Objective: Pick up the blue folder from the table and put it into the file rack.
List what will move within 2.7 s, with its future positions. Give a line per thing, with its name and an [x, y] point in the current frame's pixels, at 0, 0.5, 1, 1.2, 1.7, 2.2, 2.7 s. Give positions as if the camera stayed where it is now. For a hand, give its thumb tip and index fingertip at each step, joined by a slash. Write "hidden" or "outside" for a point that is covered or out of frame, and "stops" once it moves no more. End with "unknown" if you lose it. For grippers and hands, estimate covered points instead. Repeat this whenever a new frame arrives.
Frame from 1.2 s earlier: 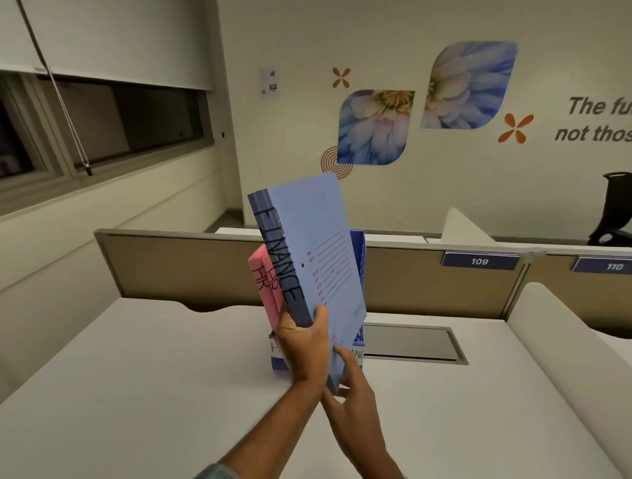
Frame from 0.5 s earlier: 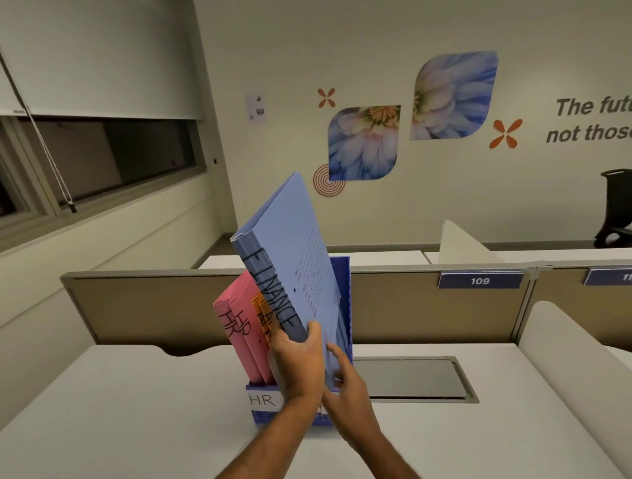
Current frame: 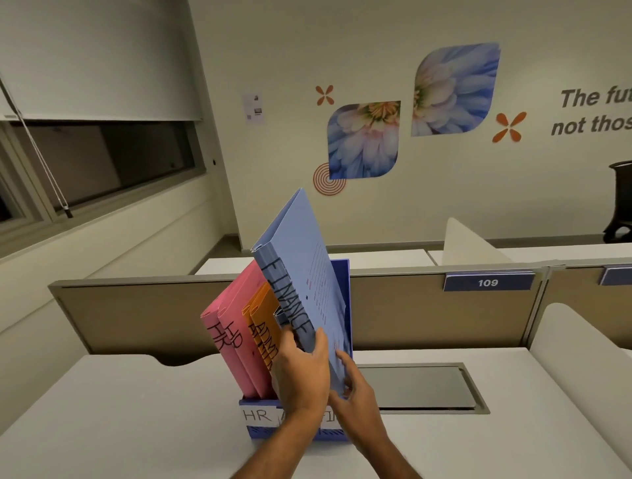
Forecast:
light blue FINANCE folder: [304, 281] [310, 293] [312, 292] [311, 293] [316, 302] [326, 311] [334, 321]
left hand: [320, 329]/[308, 327] [316, 338]/[311, 338] [316, 341]/[315, 336] [314, 342]/[313, 338] [314, 341]/[312, 336] [313, 318]/[301, 282] [320, 341]/[311, 301]
right hand: [320, 385]/[336, 349] [323, 388]/[338, 354] [330, 385]/[344, 352] [329, 386]/[344, 355] [331, 390]/[343, 363] [333, 390]/[345, 364] [339, 390]/[352, 363]

